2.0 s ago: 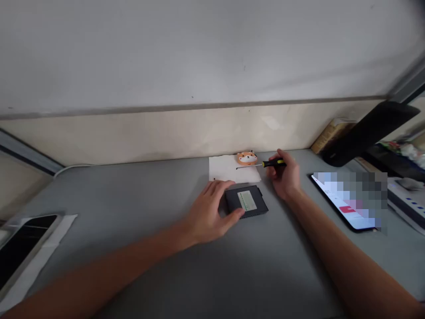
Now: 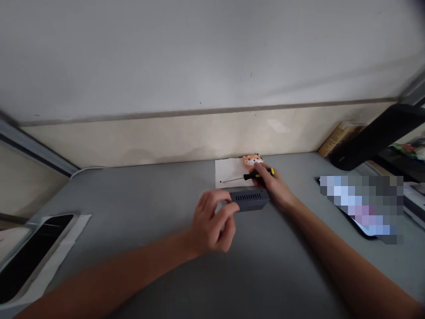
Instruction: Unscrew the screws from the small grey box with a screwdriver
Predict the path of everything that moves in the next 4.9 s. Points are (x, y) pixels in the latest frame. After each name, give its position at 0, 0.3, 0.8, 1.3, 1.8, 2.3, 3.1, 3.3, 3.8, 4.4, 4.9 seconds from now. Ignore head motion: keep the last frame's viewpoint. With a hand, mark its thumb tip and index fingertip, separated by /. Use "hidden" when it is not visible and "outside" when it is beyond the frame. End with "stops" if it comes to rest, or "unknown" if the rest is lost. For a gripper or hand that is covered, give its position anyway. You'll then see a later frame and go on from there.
small grey box: (249, 200) (249, 200) (238, 200) (241, 200) (241, 201) (241, 201) (240, 200) (240, 199) (241, 195) (237, 200) (235, 198)
black and yellow screwdriver: (251, 175) (251, 175) (277, 172) (277, 175) (278, 174) (276, 175) (280, 175) (284, 177) (288, 175) (294, 172) (287, 169)
tiny black screw: (220, 182) (221, 180) (249, 184) hidden hidden hidden hidden hidden hidden hidden hidden
left hand: (225, 214)/(239, 210) (231, 230)/(248, 229) (223, 205)/(233, 197) (236, 212)/(250, 196) (235, 211)/(251, 196) (234, 212)/(250, 194) (231, 211)/(249, 192) (234, 213)/(251, 192) (224, 204)/(236, 185) (219, 185)/(218, 194) (217, 190)/(218, 198)
right hand: (251, 160)/(250, 173) (252, 160)/(250, 173) (281, 157)/(283, 166) (280, 160)/(285, 168) (282, 160)/(287, 167) (279, 161)/(282, 168) (282, 161)/(289, 168) (284, 161)/(290, 170) (290, 159)/(295, 170) (292, 159)/(295, 170) (287, 160)/(293, 169)

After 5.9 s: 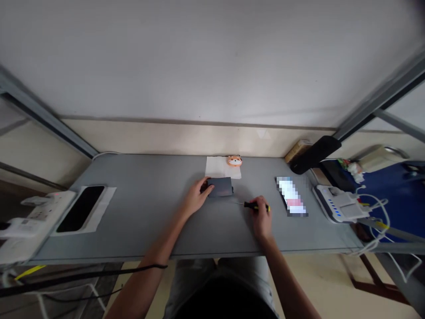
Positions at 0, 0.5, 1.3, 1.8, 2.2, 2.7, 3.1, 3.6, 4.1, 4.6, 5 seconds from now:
black and yellow screwdriver: (251, 206) (253, 205) (253, 207) (237, 208) (237, 207) (237, 207) (239, 207) (241, 207) (247, 204) (250, 203) (252, 202)
left hand: (213, 185)/(213, 179) (212, 184)/(212, 184) (213, 184)/(214, 184) (214, 185)/(215, 182) (211, 183)/(215, 180) (208, 184)/(215, 182) (210, 187)/(216, 189) (213, 198)/(217, 198) (216, 193)/(218, 198) (207, 178)/(208, 180) (212, 169)/(212, 171)
right hand: (254, 199)/(254, 205) (261, 197)/(255, 207) (259, 198)/(254, 208) (239, 203)/(236, 209) (239, 203)/(236, 208) (239, 203)/(234, 208) (242, 202)/(238, 209) (247, 201)/(240, 208) (255, 197)/(245, 204) (257, 197)/(249, 202) (259, 196)/(252, 202)

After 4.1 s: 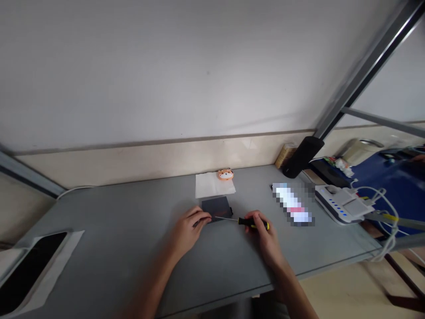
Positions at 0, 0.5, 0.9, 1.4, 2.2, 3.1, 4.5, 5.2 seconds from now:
small grey box: (216, 208) (216, 208) (216, 208) (216, 208) (217, 213) (208, 214) stops
black and yellow screwdriver: (246, 222) (249, 219) (251, 218) (250, 218) (249, 216) (243, 217) (235, 229) (236, 229)
left hand: (208, 215)/(211, 221) (197, 198)/(198, 201) (202, 188)/(202, 190) (200, 187)/(202, 189) (210, 207)/(216, 201) (205, 204)/(215, 205) (204, 206)/(213, 210) (204, 206)/(213, 210)
right hand: (253, 211)/(244, 221) (255, 210)/(248, 218) (256, 209)/(251, 218) (255, 209)/(249, 218) (256, 208)/(250, 217) (247, 212)/(243, 218) (238, 221)/(237, 231) (239, 220)/(237, 231)

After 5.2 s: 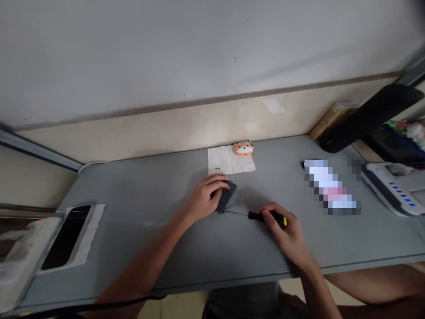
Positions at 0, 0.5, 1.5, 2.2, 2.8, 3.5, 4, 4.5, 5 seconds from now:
small grey box: (226, 196) (225, 196) (223, 198) (222, 196) (225, 198) (241, 193) (237, 184) (247, 180) (248, 179)
black and yellow screwdriver: (257, 216) (257, 217) (277, 207) (269, 219) (271, 213) (316, 190) (261, 178) (272, 171) (277, 165)
left hand: (219, 187)/(229, 191) (219, 186)/(229, 191) (226, 177)/(226, 180) (223, 180)/(227, 177) (226, 193)/(234, 185) (239, 201)/(248, 193) (231, 185)/(245, 177) (240, 179)/(249, 173) (238, 180)/(241, 171)
right hand: (262, 208)/(258, 218) (262, 209)/(257, 218) (286, 198)/(275, 207) (276, 206)/(269, 218) (279, 203)/(273, 213) (348, 166)/(319, 182) (269, 157)/(259, 173) (290, 149)/(276, 168) (296, 144)/(284, 161)

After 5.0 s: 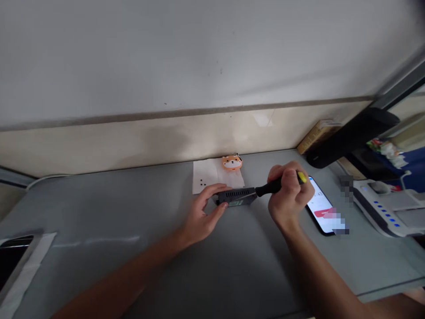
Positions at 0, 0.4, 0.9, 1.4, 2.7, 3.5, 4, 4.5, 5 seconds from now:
black and yellow screwdriver: (268, 189) (262, 186) (255, 189) (248, 171) (254, 173) (256, 169) (252, 172) (246, 176) (247, 175)
left hand: (225, 201)/(228, 190) (220, 202)/(223, 194) (220, 202)/(224, 198) (221, 203)/(223, 206) stops
right hand: (287, 167)/(275, 184) (283, 166)/(268, 181) (259, 176)/(259, 175) (264, 157)/(249, 154) (274, 155)/(262, 166) (280, 148)/(255, 164) (273, 154)/(249, 168) (277, 151)/(256, 168) (280, 152)/(259, 163)

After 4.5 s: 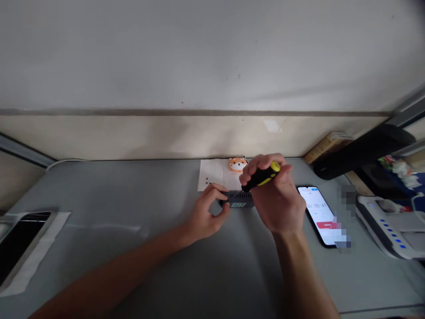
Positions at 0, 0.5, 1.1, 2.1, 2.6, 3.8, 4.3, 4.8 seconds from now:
black and yellow screwdriver: (256, 179) (257, 178) (268, 182) (259, 181) (245, 170) (257, 176) (258, 171) (257, 175)
right hand: (289, 159)/(266, 173) (292, 160)/(270, 168) (300, 163)/(272, 182) (285, 171)/(265, 176) (267, 149)/(247, 156) (279, 164)/(259, 170) (286, 154)/(260, 163) (287, 157)/(258, 166)

